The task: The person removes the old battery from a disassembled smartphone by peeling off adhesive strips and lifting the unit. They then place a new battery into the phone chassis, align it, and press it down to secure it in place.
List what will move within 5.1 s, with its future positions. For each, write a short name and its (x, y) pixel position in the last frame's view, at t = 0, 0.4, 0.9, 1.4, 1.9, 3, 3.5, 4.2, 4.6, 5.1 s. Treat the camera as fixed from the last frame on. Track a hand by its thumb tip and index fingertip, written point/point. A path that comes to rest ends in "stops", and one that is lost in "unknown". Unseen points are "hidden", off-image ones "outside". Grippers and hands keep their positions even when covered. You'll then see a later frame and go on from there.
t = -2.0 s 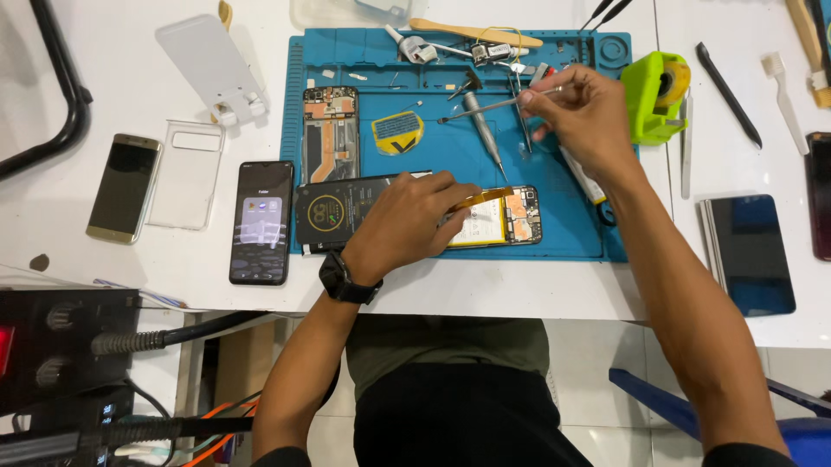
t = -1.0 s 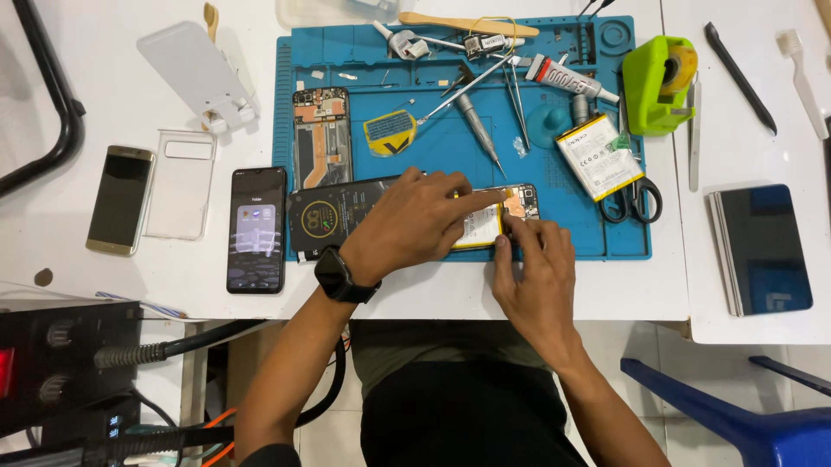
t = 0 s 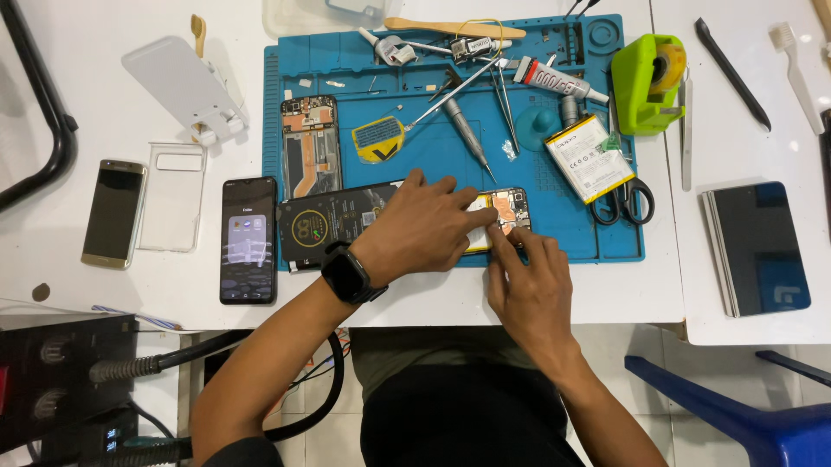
left hand: (459, 233)/(493, 220) (463, 237)/(493, 221) (461, 239)/(491, 220) (455, 237)/(491, 216) (467, 235)/(485, 217) (472, 225)/(480, 219) stops
right hand: (503, 255)/(489, 231) (518, 232)/(499, 218) (523, 232)/(508, 227) (516, 219)/(500, 224) (514, 215)/(499, 222) (528, 209)/(502, 219) (528, 205)/(502, 219) stops

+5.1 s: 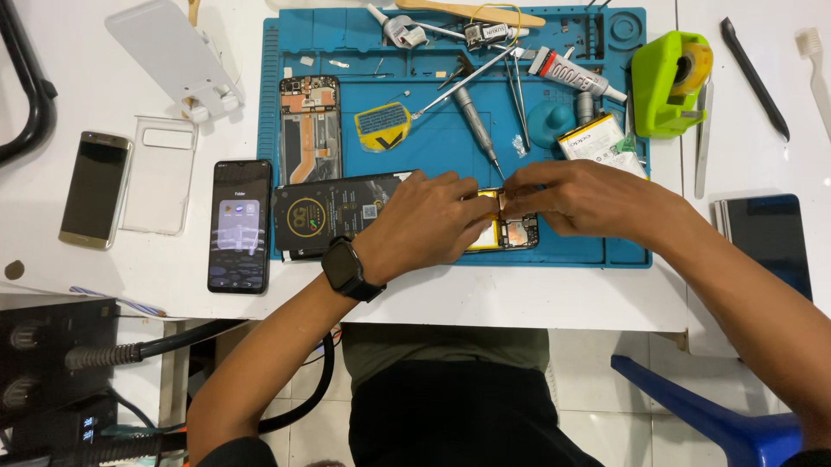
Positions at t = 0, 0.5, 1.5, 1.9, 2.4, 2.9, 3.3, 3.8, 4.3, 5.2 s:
orange flex ribbon cable: (499, 198) (498, 200) (454, 210) (455, 214) (475, 204) (460, 219) (461, 218) (469, 218) (496, 210) hidden
left hand: (486, 221)/(489, 212) (485, 218)/(489, 209) (476, 212)/(491, 197) (478, 220)/(493, 195) (479, 219)/(502, 193) (482, 228)/(505, 200) (476, 228)/(488, 215) (501, 223)/(508, 201) (499, 217)/(511, 194) (493, 221)/(508, 218)
right hand: (537, 202)/(508, 215) (540, 199)/(512, 210) (513, 204)/(499, 190) (539, 220)/(524, 205) (514, 255)/(498, 222) (513, 260)/(504, 222) (509, 261)/(500, 224) (514, 262)/(502, 223) stops

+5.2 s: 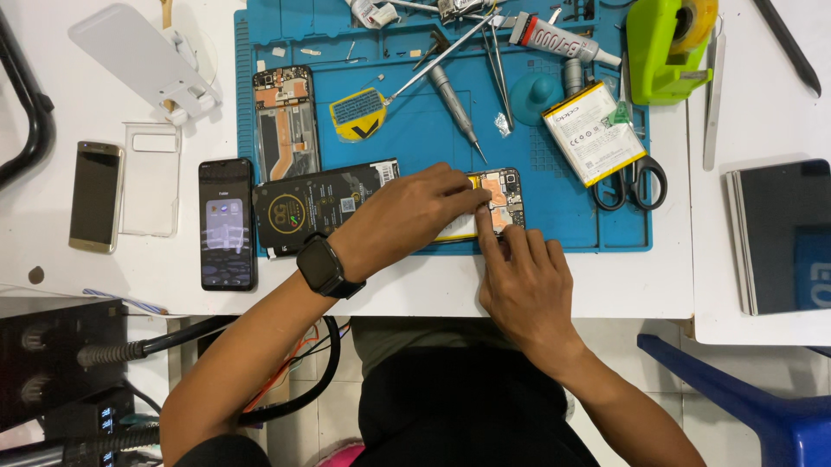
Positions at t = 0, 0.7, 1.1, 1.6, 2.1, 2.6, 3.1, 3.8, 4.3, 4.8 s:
left hand: (467, 209)/(482, 205) (462, 210)/(476, 208) (470, 216)/(475, 210) (470, 224)/(478, 213) (457, 211)/(471, 208) (449, 205)/(478, 203) (459, 203)/(474, 201) (459, 207)/(475, 197) (469, 210)/(472, 196) (462, 208)/(475, 200)
right hand: (503, 251)/(479, 211) (513, 259)/(488, 224) (547, 237)/(519, 214) (535, 233)/(503, 217) (527, 230)/(497, 218) (523, 229)/(493, 215) (531, 220)/(497, 213) (534, 210)/(496, 201) (526, 222)/(489, 215) (528, 241)/(485, 216)

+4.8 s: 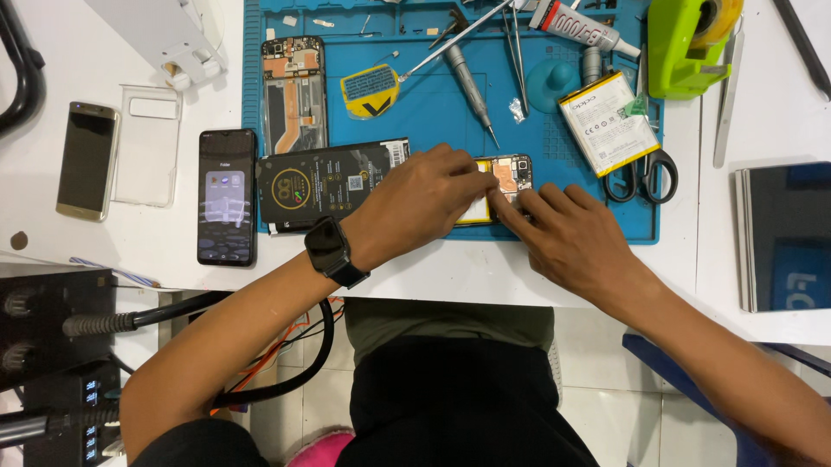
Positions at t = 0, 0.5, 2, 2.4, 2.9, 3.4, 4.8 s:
left hand: (477, 190)/(491, 183) (470, 195)/(488, 190) (474, 212)/(488, 200) (472, 195)/(491, 186) (481, 187)/(490, 185) (482, 185)/(490, 179) (481, 195)/(485, 181)
right hand: (537, 229)/(496, 202) (548, 226)/(509, 204) (552, 190)/(513, 188) (552, 187)/(513, 189) (545, 179)/(513, 186) (537, 180)/(513, 190) (531, 187)/(512, 189)

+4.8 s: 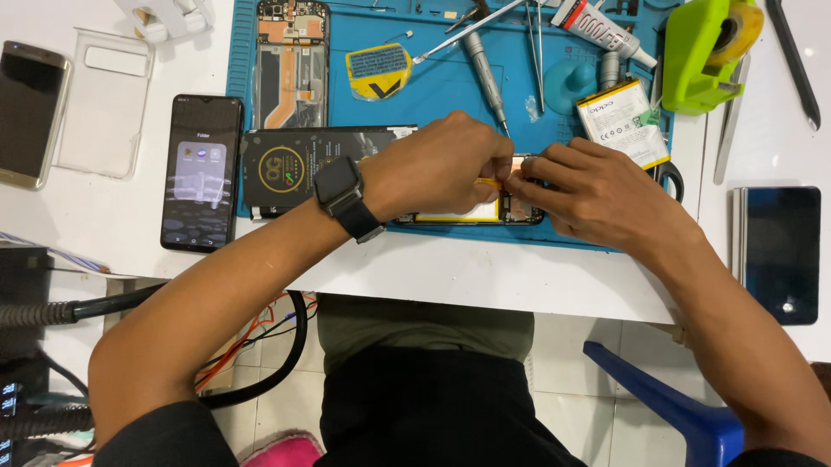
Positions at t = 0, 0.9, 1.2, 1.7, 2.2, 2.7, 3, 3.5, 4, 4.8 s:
orange flex ribbon cable: (487, 182) (484, 182) (486, 181) (484, 183) (483, 182) (484, 181) (485, 180) (486, 179) (462, 163) (462, 163)
left hand: (494, 194)/(497, 180) (489, 192)/(498, 180) (494, 184)/(490, 189) (491, 191)/(501, 179) (491, 190)/(498, 182) (489, 189)/(494, 187) (488, 188)/(493, 184) (492, 187)/(497, 178) (483, 165)/(497, 162) (482, 182)/(489, 150)
right hand: (542, 191)/(520, 191) (535, 198)/(520, 199) (561, 186)/(510, 174) (528, 198)/(520, 194) (542, 182)/(520, 190) (555, 173)/(521, 191) (555, 175)/(521, 190) (557, 170)/(516, 186) (547, 186)/(524, 176) (535, 204)/(512, 192)

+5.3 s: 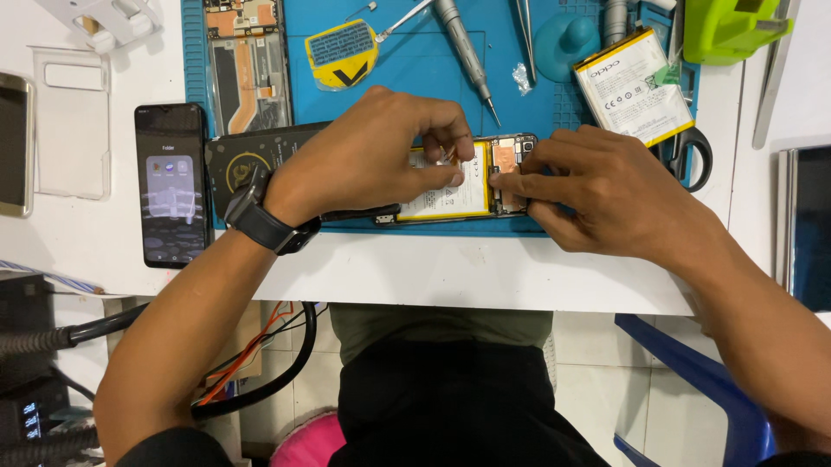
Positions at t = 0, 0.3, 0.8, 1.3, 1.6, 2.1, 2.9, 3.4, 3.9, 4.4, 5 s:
orange flex ribbon cable: (438, 158) (442, 162) (425, 174) (422, 178) (426, 177) (439, 174) (440, 173) (440, 176) (457, 171) (422, 177) hidden
left hand: (462, 175)/(465, 161) (456, 178)/(454, 165) (447, 179)/(445, 172) (432, 192)/(456, 178) (423, 187)/(457, 179) (444, 181)/(469, 167) (453, 175)/(472, 153) (464, 174)/(476, 154) (481, 183)/(490, 151) (468, 165)/(483, 117) (421, 146)/(429, 98)
right hand: (528, 194)/(499, 183) (521, 203)/(497, 181) (510, 220)/(491, 183) (504, 220)/(489, 188) (494, 221)/(489, 189) (486, 224)/(482, 190) (518, 185)/(522, 173) (513, 171)/(503, 151) (528, 169)/(516, 162) (498, 222)/(482, 189) (533, 202)/(485, 204)

